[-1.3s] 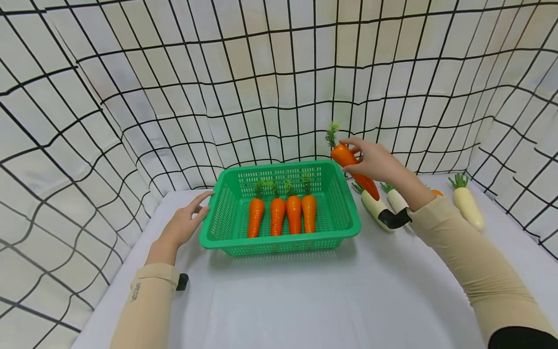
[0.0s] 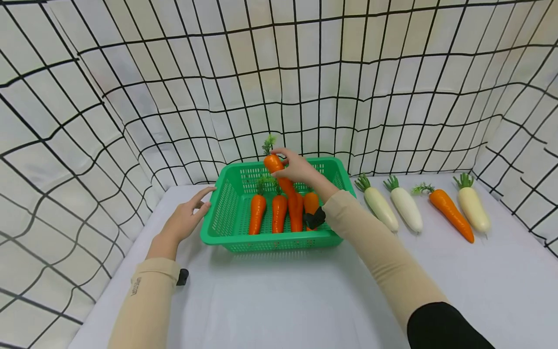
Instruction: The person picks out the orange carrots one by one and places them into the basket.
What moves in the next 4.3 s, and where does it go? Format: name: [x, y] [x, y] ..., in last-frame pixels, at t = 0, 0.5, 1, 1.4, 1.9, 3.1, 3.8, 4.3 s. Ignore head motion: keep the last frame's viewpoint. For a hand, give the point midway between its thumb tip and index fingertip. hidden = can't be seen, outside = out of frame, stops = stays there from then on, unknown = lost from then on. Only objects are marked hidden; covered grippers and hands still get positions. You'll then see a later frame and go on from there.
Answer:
orange carrot with green top: [284, 181] [264, 189] [252, 193] [244, 202] [243, 214] stops
right hand: [260, 164] [241, 171] [232, 177] [231, 186] [240, 197] [278, 157] [364, 157] [407, 170]

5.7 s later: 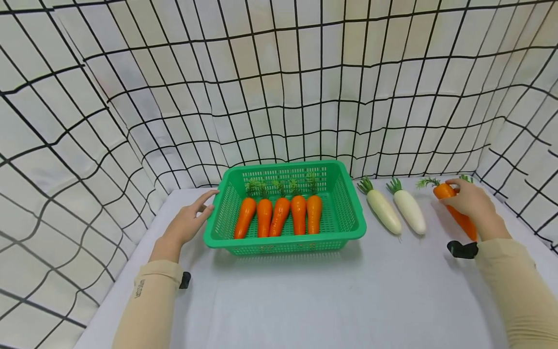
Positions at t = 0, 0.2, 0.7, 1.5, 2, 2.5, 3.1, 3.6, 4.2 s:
orange carrot with green top: [456, 208] [454, 198] [433, 168] [362, 164] [336, 161] [322, 171] [319, 188] [327, 196] hidden
right hand: [433, 190] [432, 179] [417, 146] [346, 141] [322, 141] [308, 149] [300, 170] [303, 183] unknown

